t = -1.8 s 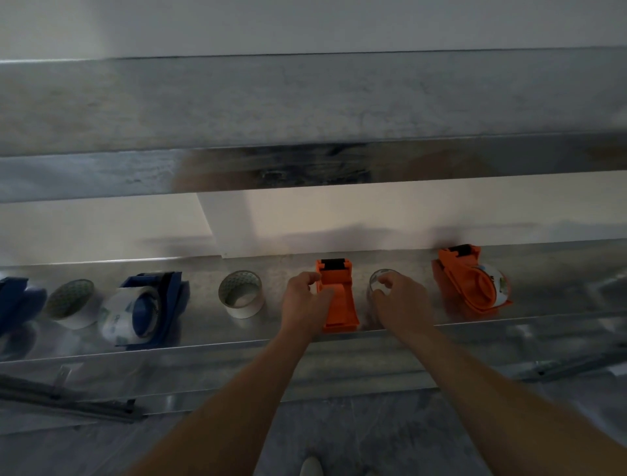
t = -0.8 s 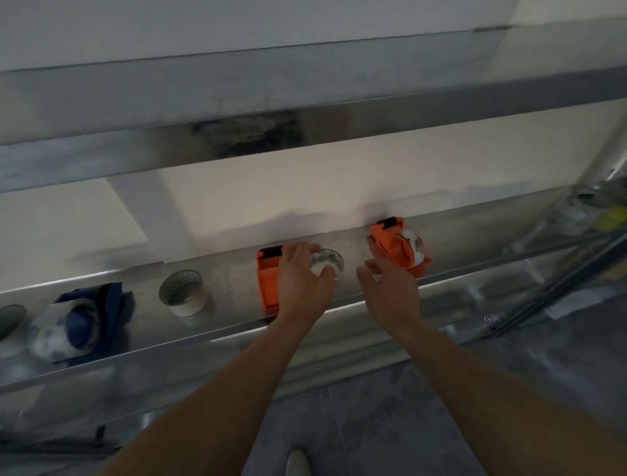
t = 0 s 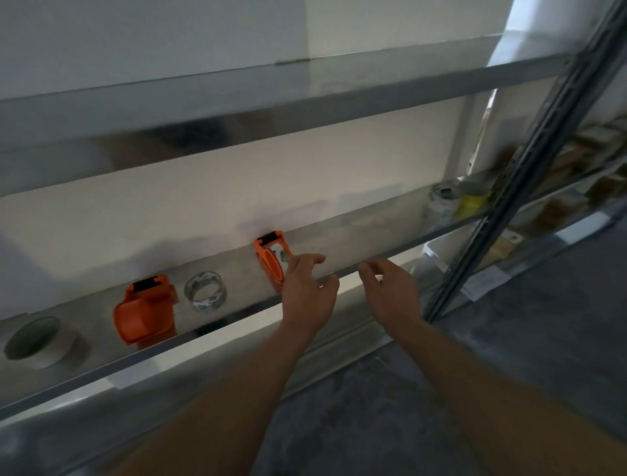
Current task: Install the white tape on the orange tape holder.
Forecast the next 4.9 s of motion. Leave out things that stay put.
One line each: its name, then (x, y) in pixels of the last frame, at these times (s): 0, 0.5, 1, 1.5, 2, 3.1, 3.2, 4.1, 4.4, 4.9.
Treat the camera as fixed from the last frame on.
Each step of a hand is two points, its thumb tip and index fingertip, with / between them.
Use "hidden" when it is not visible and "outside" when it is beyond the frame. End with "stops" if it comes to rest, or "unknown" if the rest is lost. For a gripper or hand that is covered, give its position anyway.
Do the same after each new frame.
white tape roll: (444, 198) (444, 198) (444, 198) (444, 198) (444, 198) (440, 196) (437, 197) (418, 196) stops
left hand: (331, 276)/(325, 257) (381, 257)/(377, 238) (409, 245)/(405, 228) (466, 228)/(457, 214) (474, 216)/(465, 204) (445, 184)/(433, 177) (444, 187)/(432, 180) (433, 189)/(417, 185) (433, 186)/(413, 181) (431, 188)/(422, 183)
right hand: (363, 263)/(362, 268) (419, 248)/(414, 254) (446, 241)/(439, 252) (500, 221)/(491, 229) (503, 209)/(496, 217) (458, 191)/(452, 182) (457, 196)/(447, 187) (438, 183)/(440, 196) (439, 179)/(432, 186) (443, 177)/(435, 180)

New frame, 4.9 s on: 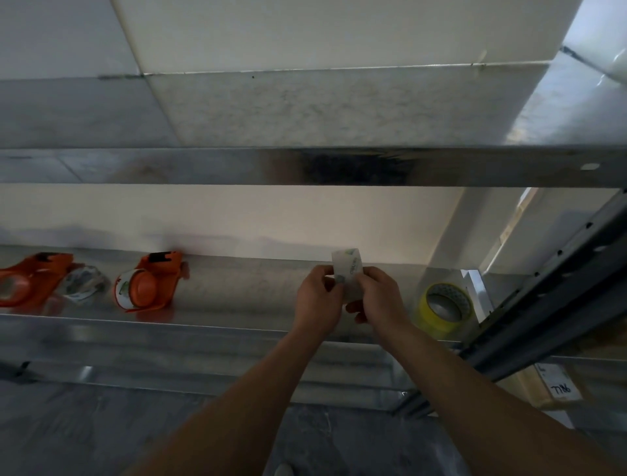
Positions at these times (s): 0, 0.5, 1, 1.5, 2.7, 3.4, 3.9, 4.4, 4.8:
white tape roll: (347, 273) (332, 283) (299, 304) (184, 344) (33, 393) outside outside (6, 282) (19, 280)
left hand: (338, 282)/(337, 268) (319, 296)/(322, 279) (278, 311)/(275, 295) (141, 357)/(140, 338) outside outside outside outside outside
right hand: (361, 274)/(348, 273) (342, 294)/(332, 294) (299, 312)/(289, 314) (158, 359)/(153, 366) outside outside outside outside outside

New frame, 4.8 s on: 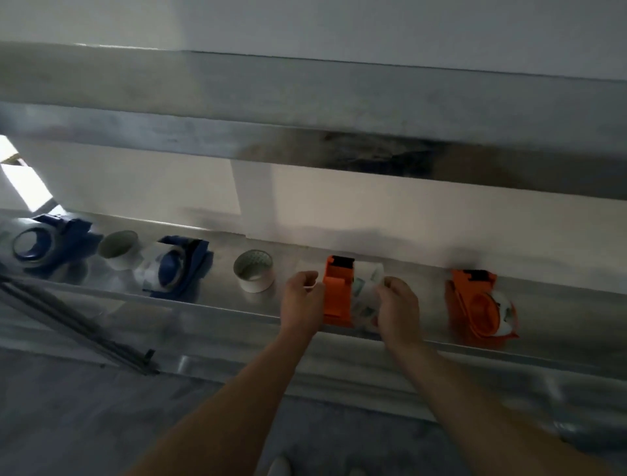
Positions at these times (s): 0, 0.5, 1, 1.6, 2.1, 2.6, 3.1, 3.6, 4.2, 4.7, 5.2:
orange tape dispenser: (339, 289) (339, 289) (330, 286) (328, 286) (331, 303) (331, 296) (335, 287) (348, 282) (354, 277) (353, 276) (360, 278)
white tape roll: (367, 292) (361, 293) (353, 295) (353, 293) (336, 276) (332, 277) (332, 288) (318, 280) (326, 282) (324, 290) (331, 283)
left hand: (320, 281)/(315, 271) (321, 287)/(322, 281) (325, 262)/(323, 265) (322, 258)/(323, 261) (328, 263)/(337, 270) (328, 273)/(332, 273) (324, 288)/(328, 290) (297, 270)/(301, 270) (304, 261)/(313, 261) (332, 253)/(333, 259) (317, 253)/(319, 264)
right hand: (376, 286)/(369, 293) (369, 292)/(360, 298) (365, 297)/(359, 301) (364, 295)/(355, 298) (349, 268)/(334, 267) (355, 267)/(334, 271) (355, 279)/(338, 287) (346, 289)/(338, 289) (337, 288)/(344, 267) (329, 289)/(341, 270) (340, 288)/(345, 276)

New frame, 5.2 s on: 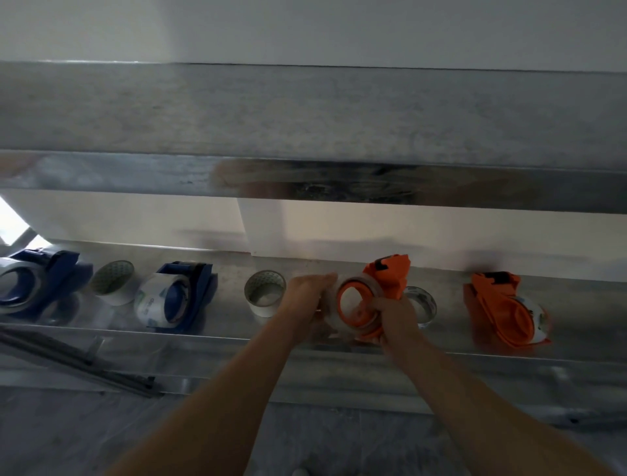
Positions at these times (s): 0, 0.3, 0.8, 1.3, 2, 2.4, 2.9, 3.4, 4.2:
orange tape dispenser: (380, 292) (381, 296) (376, 295) (366, 290) (363, 303) (363, 303) (361, 306) (364, 299) (368, 297)
white tape roll: (354, 303) (356, 307) (349, 319) (343, 308) (335, 295) stops
left hand: (337, 274)/(340, 285) (347, 281)/(347, 293) (357, 275)/(357, 290) (335, 284)/(340, 276) (326, 281)/(335, 288) (326, 287)/(336, 295) (332, 292)/(335, 293) stops
right hand: (363, 307)/(366, 292) (362, 309)/(369, 291) (362, 319)/(362, 297) (370, 311)/(367, 279) (346, 322)/(349, 296) (344, 322)/(341, 285) (348, 328)/(348, 297) (347, 319)/(344, 288) (353, 320)/(349, 294)

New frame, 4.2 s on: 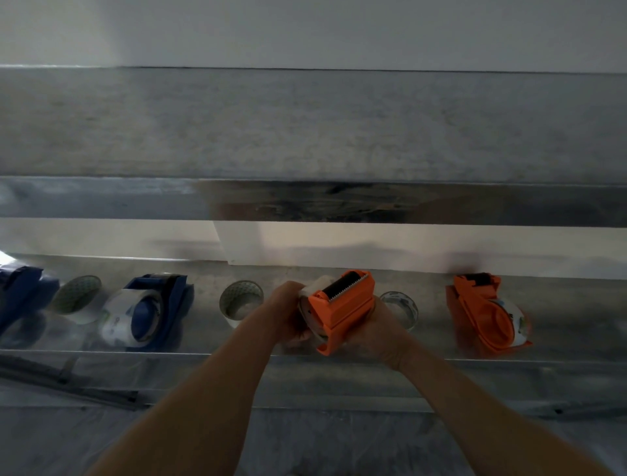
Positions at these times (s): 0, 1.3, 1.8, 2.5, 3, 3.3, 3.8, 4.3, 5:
orange tape dispenser: (343, 309) (344, 313) (343, 322) (353, 314) (338, 323) (331, 327) (326, 327) (321, 322) (323, 320)
white tape roll: (311, 305) (312, 318) (322, 338) (325, 330) hidden hidden hidden hidden hidden
left hand: (309, 298)/(314, 304) (311, 301)/(318, 306) (290, 245)/(294, 256) (286, 258)/(294, 264) (299, 250)/(305, 260) (310, 245)/(313, 255) (298, 242)/(301, 251) (290, 235)/(295, 243) (286, 233)/(292, 241)
right hand: (328, 334)/(323, 308) (353, 351)/(348, 343) (359, 363)/(362, 349) (356, 358)/(350, 341) (356, 361)/(350, 345) (338, 361)/(330, 337) (320, 346)/(318, 324) (316, 341)/(317, 316) (323, 330)/(321, 316)

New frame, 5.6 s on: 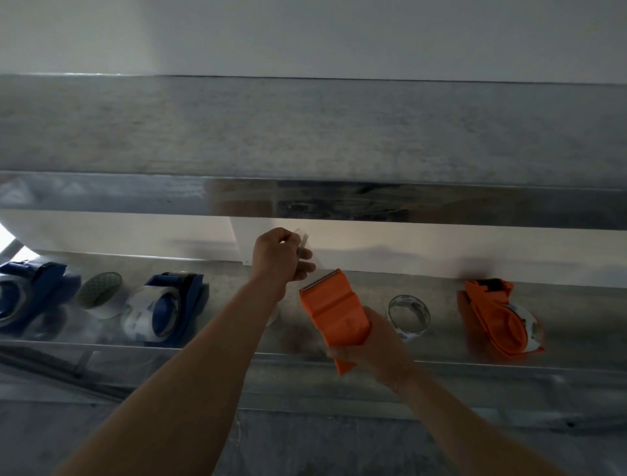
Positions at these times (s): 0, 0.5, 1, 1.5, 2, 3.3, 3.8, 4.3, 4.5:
orange tape dispenser: (335, 316) (335, 311) (335, 315) (340, 315) (335, 311) (344, 293) (350, 283) (345, 284) (340, 290)
white tape roll: hidden hidden hidden hidden hidden (321, 314) (328, 304) stops
left hand: (296, 237)/(304, 243) (298, 231)/(305, 237) (300, 232)/(306, 238) (290, 221)/(297, 226) (311, 218)/(312, 225) (306, 283)/(303, 275) (313, 284)/(325, 290) (313, 272)/(308, 275) (317, 269)/(310, 271)
right hand: (325, 356)/(340, 319) (326, 347)/(343, 312) (323, 349)/(343, 314) (329, 351)/(347, 316) (320, 336)/(343, 311) (361, 281)/(341, 294) (364, 275)/(338, 288) (362, 291)/(345, 289) (343, 296)/(336, 293)

